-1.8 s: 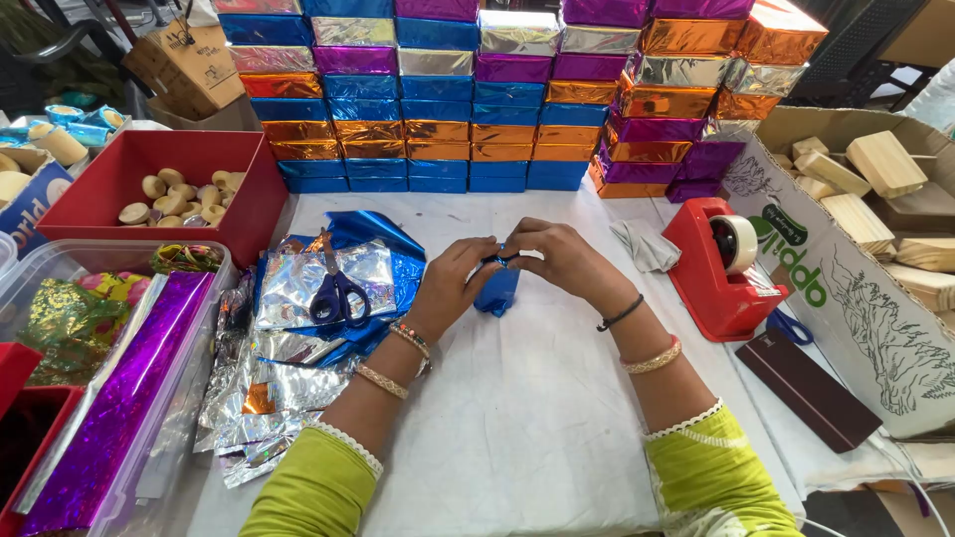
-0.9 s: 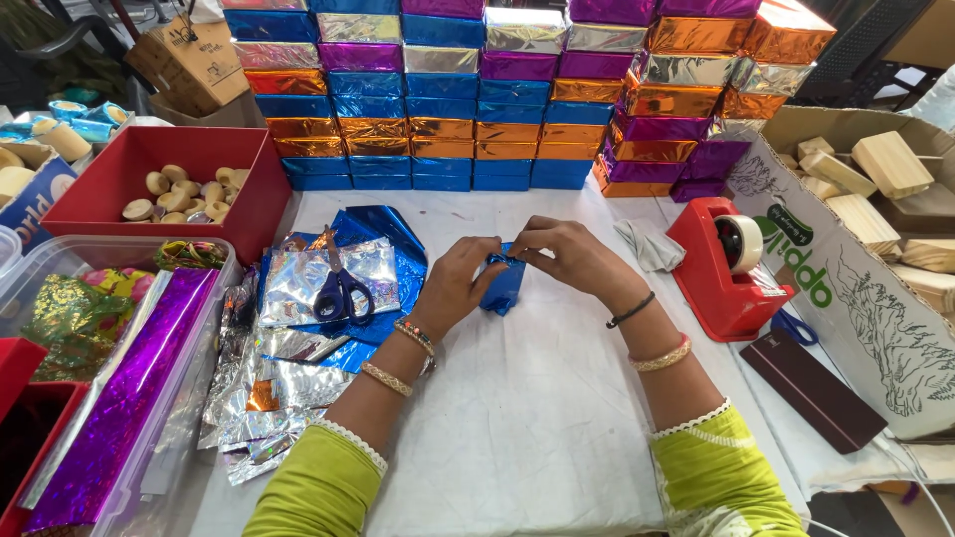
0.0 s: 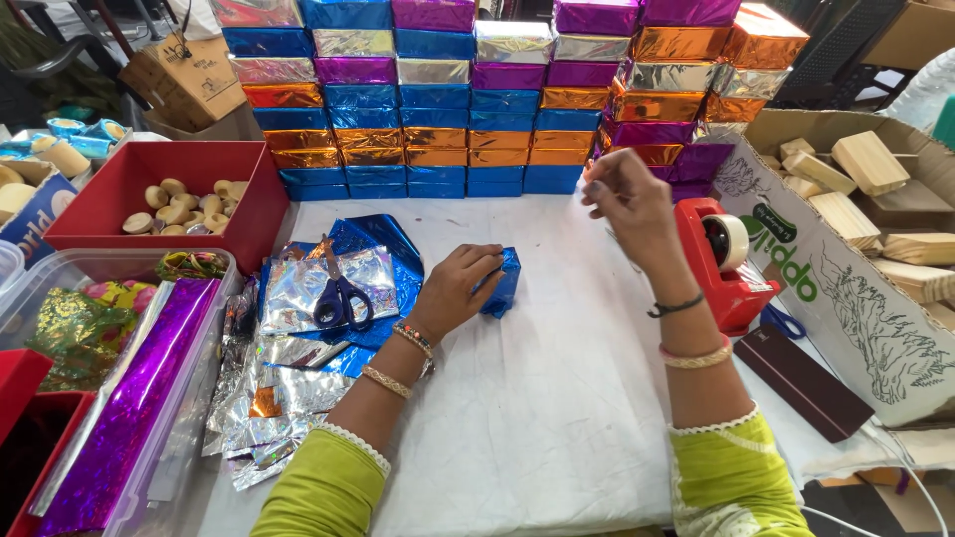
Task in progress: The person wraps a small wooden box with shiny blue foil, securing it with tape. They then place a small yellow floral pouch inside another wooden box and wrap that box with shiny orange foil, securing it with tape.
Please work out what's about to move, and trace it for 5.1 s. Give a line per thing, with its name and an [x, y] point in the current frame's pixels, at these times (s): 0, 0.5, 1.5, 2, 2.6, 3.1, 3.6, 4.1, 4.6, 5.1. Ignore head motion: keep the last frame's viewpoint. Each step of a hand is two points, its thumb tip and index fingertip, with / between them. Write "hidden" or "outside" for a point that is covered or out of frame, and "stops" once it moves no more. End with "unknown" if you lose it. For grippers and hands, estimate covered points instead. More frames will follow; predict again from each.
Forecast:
strip of clear tape: hidden hidden [750, 270] [756, 272] [756, 281] [754, 286] [747, 302] [744, 301] [543, 251] [502, 255]
right hand: [589, 181]/[592, 178] [796, 224]/[783, 251] [757, 255]/[752, 262] [773, 272]/[780, 264] [775, 289]/[804, 286] [767, 300]/[797, 299] [753, 303]/[779, 307] [735, 304]/[758, 306] [546, 249]/[562, 235] [500, 253]/[513, 239]

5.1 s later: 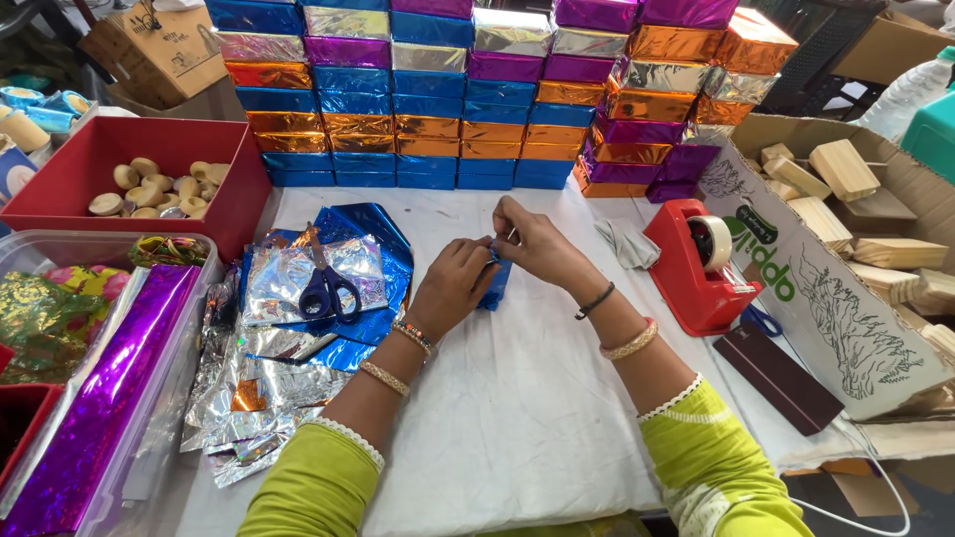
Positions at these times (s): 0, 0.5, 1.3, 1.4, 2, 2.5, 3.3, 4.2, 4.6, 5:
small box wrapped in blue foil: [494, 277] [495, 276] [480, 243] [477, 230] [508, 251] [502, 258] [494, 254] [488, 231] stops
left hand: [497, 268]/[488, 259] [499, 271]/[490, 241] [449, 220]/[440, 206] [435, 214]/[422, 197] [486, 268]/[470, 235] [500, 263]/[489, 242] [493, 255]/[479, 237] [481, 214]/[475, 210] stops
right hand: [492, 244]/[505, 230] [492, 252]/[506, 218] [536, 220]/[514, 220] [532, 237]/[512, 212] [512, 253]/[515, 200] [513, 229]/[512, 225] [501, 245]/[504, 199] [522, 179]/[529, 169] [517, 181]/[522, 170] [507, 216]/[509, 198]

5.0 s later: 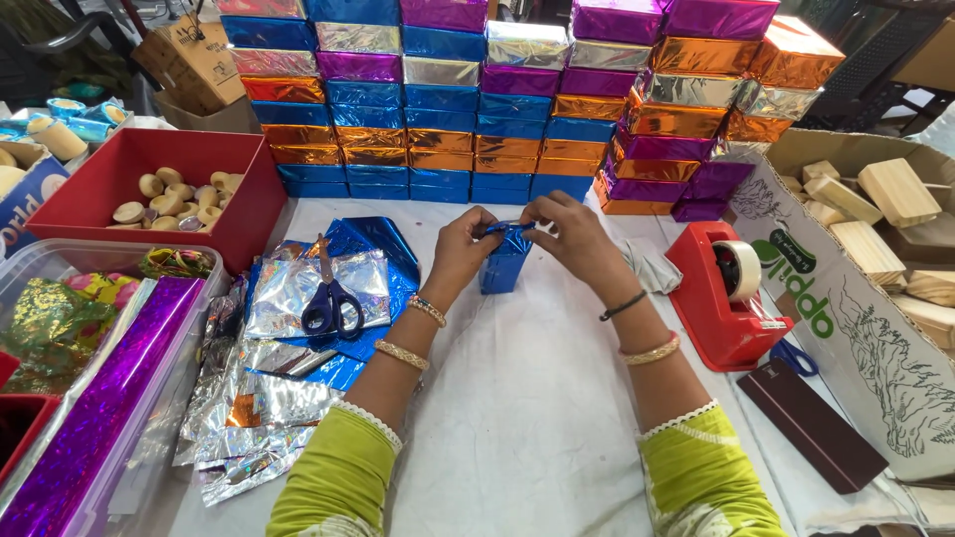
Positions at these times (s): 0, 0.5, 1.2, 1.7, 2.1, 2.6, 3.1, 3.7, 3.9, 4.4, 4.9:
left hand: [502, 236]/[498, 230] [503, 237]/[502, 226] [505, 233]/[501, 223] [504, 227]/[498, 224] [499, 228]/[495, 220] [490, 220]/[484, 219] [497, 232]/[491, 231] [503, 239]/[504, 230] [505, 244]/[509, 234] [509, 252]/[516, 236] [510, 255]/[518, 237]
right hand: [523, 238]/[525, 219] [517, 225]/[537, 193] [515, 243]/[533, 220] [511, 234]/[522, 211] [504, 237]/[515, 208] [509, 244]/[506, 216] [509, 239]/[506, 214] [523, 232]/[519, 197] [525, 233]/[520, 198] [522, 225]/[512, 199] [537, 195]/[535, 184]

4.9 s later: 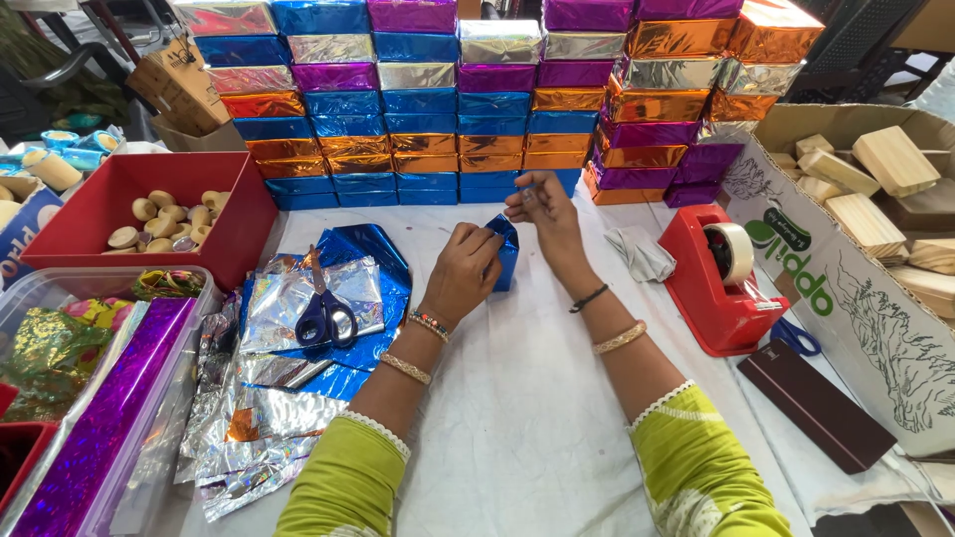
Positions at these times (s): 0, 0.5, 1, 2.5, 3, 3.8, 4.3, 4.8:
left hand: [496, 256]/[502, 239] [495, 256]/[501, 239] [503, 250]/[491, 229] [510, 252]/[497, 234] [488, 239]/[495, 229] stops
right hand: [519, 196]/[517, 184] [499, 225]/[499, 202] [505, 238]/[495, 205] [510, 244]/[503, 220] [506, 247]/[505, 219] [509, 242]/[507, 215] [511, 237]/[508, 213] [503, 237]/[505, 214]

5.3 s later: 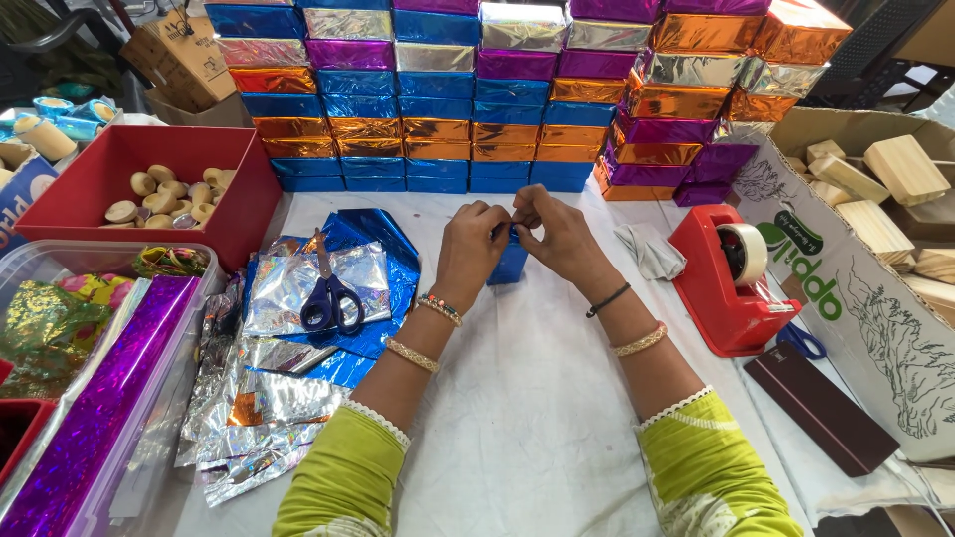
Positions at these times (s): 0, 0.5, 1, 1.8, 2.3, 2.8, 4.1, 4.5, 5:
strip of clear tape: hidden hidden hidden hidden hidden hidden [766, 285] [763, 296] [766, 317]
left hand: [507, 226]/[505, 222] [499, 236]/[501, 232] [501, 254]/[506, 226] [504, 249]/[505, 229] [499, 249]/[500, 228] stops
right hand: [517, 230]/[521, 203] [517, 245]/[522, 214] [515, 253]/[513, 221] [515, 246]/[511, 225] [518, 269]/[520, 221] [768, 285]/[780, 287] [782, 292]/[778, 293] [787, 308]/[799, 300] [766, 322]/[765, 322]

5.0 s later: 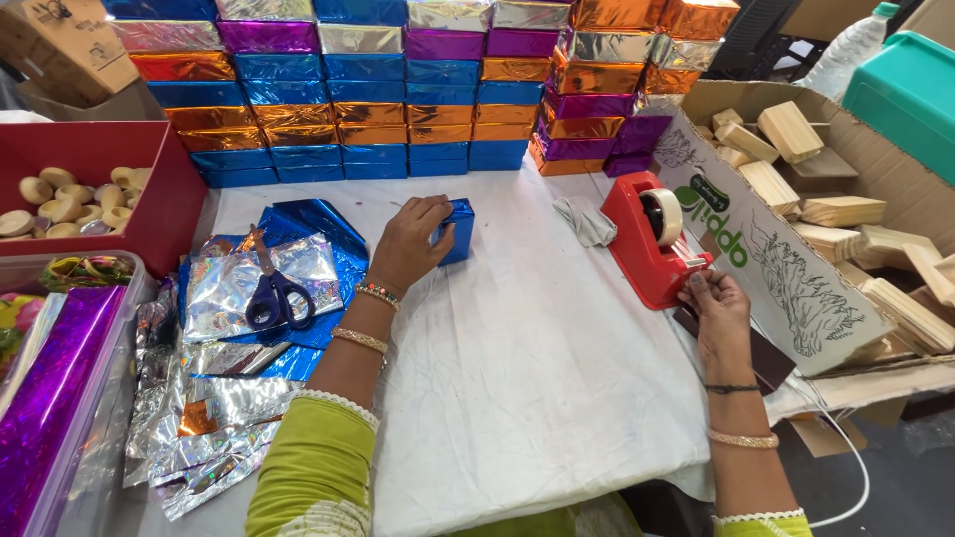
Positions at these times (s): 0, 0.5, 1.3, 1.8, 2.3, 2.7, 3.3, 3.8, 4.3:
small box wrapped in blue foil: [457, 231] [457, 230] [456, 234] [457, 233] [456, 236] [455, 238] [455, 211] [449, 201] [461, 206]
strip of clear tape: [697, 270] [608, 246] [454, 205] [453, 205] [451, 205] hidden hidden hidden hidden
left hand: [451, 225]/[450, 208] [452, 225]/[451, 208] [453, 230]/[449, 212] [453, 229]/[450, 209] [451, 229]/[447, 212] [457, 214]/[449, 207] [459, 222]/[448, 210] [399, 184]/[412, 171] [436, 203]/[439, 183]
right hand: [698, 274]/[697, 275] [636, 275]/[634, 266] [460, 204]/[466, 203] [458, 208]/[465, 204] [451, 201]/[468, 196] [455, 203]/[465, 201] [468, 183]/[470, 207] [487, 184]/[475, 183] [514, 169]/[480, 187]

